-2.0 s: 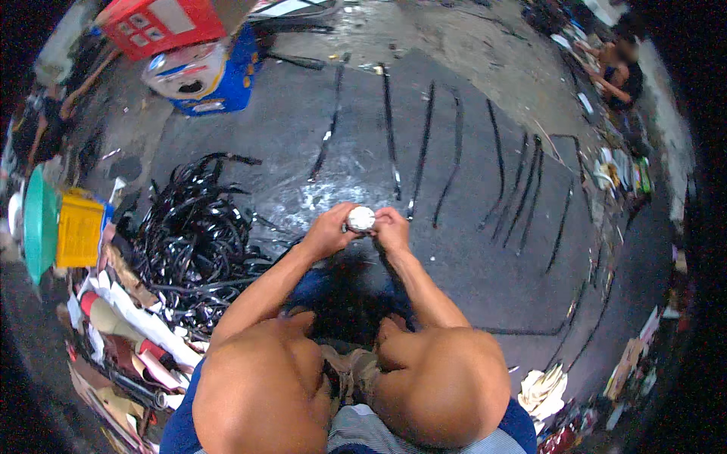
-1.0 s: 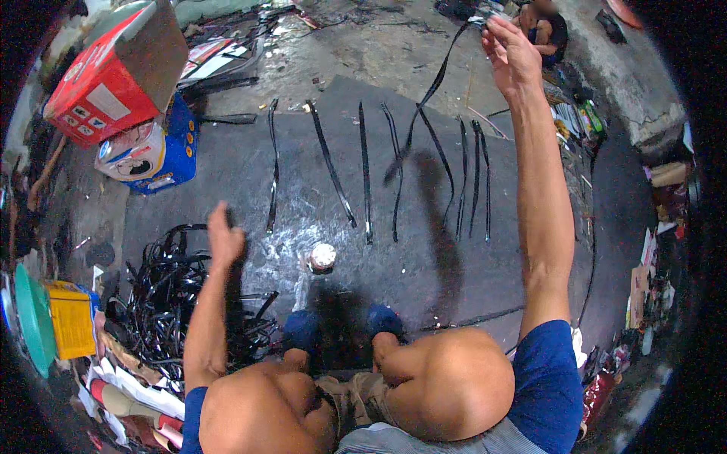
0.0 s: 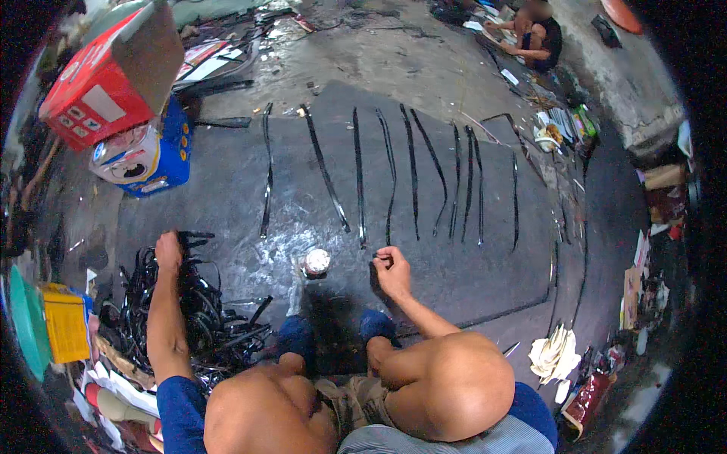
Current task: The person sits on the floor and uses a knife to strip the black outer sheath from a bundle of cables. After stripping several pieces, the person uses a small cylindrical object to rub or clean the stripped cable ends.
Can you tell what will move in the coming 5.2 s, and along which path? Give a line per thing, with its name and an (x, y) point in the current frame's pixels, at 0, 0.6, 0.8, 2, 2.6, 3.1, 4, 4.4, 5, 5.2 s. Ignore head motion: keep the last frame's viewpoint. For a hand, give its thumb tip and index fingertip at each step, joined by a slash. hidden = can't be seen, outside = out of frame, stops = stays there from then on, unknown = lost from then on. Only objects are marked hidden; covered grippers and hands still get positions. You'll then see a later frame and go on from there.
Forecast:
small bottle with white top: (317, 263) (324, 258) (327, 256) (343, 239) (325, 250) (319, 258) (318, 258) stops
long black strip: hidden hidden hidden (299, 282) (277, 305) (258, 299) (459, 196) (559, 156) (542, 234) (542, 234)
left hand: (177, 241)/(177, 237) (186, 242)/(182, 239) (152, 261)/(150, 258) (297, 295)/(306, 275) (304, 265)/(300, 266) (324, 272)/(317, 248) (320, 279)/(319, 243) (194, 233)/(197, 218) (132, 233)/(132, 241) (61, 296)/(65, 299)
right hand: (381, 260)/(384, 255) (322, 273)/(326, 245) (319, 274)/(328, 246) (329, 256)/(346, 235) (318, 267)/(332, 241) (334, 260)/(335, 248) (569, 152)/(569, 131) (609, 163)/(614, 168) (449, 249)/(452, 245) (351, 280)/(357, 241)

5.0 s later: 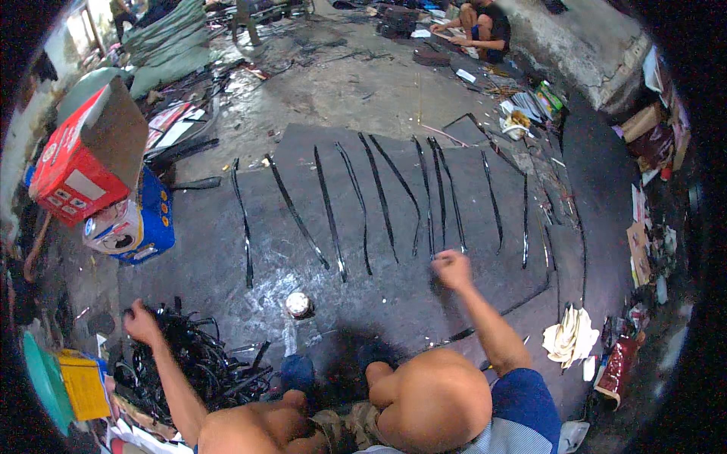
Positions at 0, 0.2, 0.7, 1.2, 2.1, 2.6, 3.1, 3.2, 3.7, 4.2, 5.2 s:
small bottle with white top: (299, 304) (299, 304) (321, 276) (297, 287) (300, 301) (304, 301) (304, 300) (301, 301) (294, 303) (294, 303) (324, 275)
long black strip: hidden hidden (283, 301) (290, 320) (249, 332) (254, 332) (341, 287) (356, 291) (474, 161) (471, 203) (471, 203)
left hand: (133, 301)/(135, 308) (76, 363)/(81, 365) (280, 313)/(276, 301) (286, 328)/(289, 312) (298, 314)/(293, 296) (311, 311)/(299, 291) (310, 310)/(300, 289) (308, 310)/(299, 290) (196, 338)/(197, 327) (144, 331)/(144, 329) (290, 320)/(292, 306)
right hand: (437, 263)/(439, 258) (342, 315)/(341, 277) (312, 293)/(327, 273) (289, 306)/(301, 273) (308, 313)/(304, 285) (321, 298)/(325, 286) (445, 232)/(445, 205) (535, 207)/(525, 171) (544, 87)/(552, 87) (493, 239)/(495, 245) (316, 285)/(329, 263)

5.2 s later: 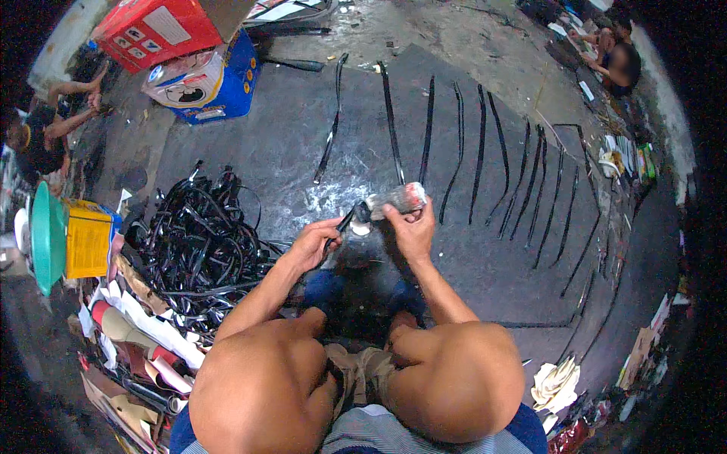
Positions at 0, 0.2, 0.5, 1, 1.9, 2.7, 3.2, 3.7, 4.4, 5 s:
small bottle with white top: (400, 201) (373, 211) (410, 215) (366, 217) (371, 223) (373, 221) (373, 221) (371, 222) (380, 209) (392, 205)
long black strip: (341, 227) (331, 236) (339, 247) (344, 226) (295, 220) (443, 35) (360, 113) (352, 121) stops
long black strip: hidden hidden hidden hidden hidden hidden hidden (280, 199) (323, 257) (350, 225)
left hand: (337, 233)/(344, 219) (330, 242)/(341, 228) (337, 257)/(351, 240) (342, 222)/(336, 225) (362, 233)/(369, 211) (286, 236)/(287, 224) (158, 251)/(156, 243) (271, 217)/(265, 188) (335, 249)/(350, 228) (339, 222)/(338, 225)
right hand: (385, 207)/(405, 191) (358, 221)/(382, 200) (397, 222)/(420, 208) (361, 228)/(378, 204) (400, 209)/(410, 210) outside (383, 156)/(388, 156) (363, 237)/(372, 202) (365, 221)/(393, 196) (378, 216)/(403, 194)

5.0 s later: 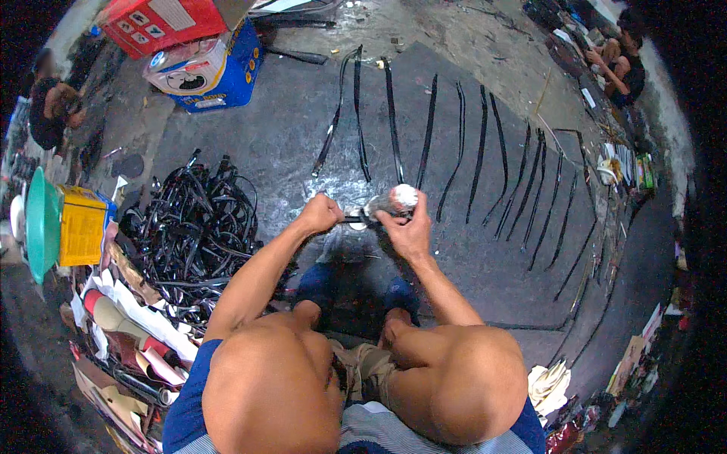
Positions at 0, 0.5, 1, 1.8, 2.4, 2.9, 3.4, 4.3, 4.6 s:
small bottle with white top: (394, 201) (359, 218) (361, 217) (359, 221) (359, 221) (365, 220) (391, 199) (416, 202) (408, 195)
long black strip: (350, 219) (296, 236) (297, 231) (426, 69) (275, 125) stops
long black strip: hidden hidden hidden hidden hidden (333, 220) (347, 219) (356, 219) (360, 221)
left hand: (339, 216)/(337, 219) (367, 232)/(367, 205) (368, 227)/(369, 207) (312, 193)/(291, 174) (254, 210)/(249, 211) (315, 233)/(320, 224) (349, 234)/(360, 220) (348, 219)/(345, 221) (350, 219)/(345, 222)
right hand: (379, 212)/(406, 191) (370, 230)/(371, 207) (378, 219)/(386, 210) outside (289, 169)/(276, 152) (358, 237)/(369, 203) (375, 210)/(399, 188) (405, 208)/(425, 193) (397, 200)/(419, 188)

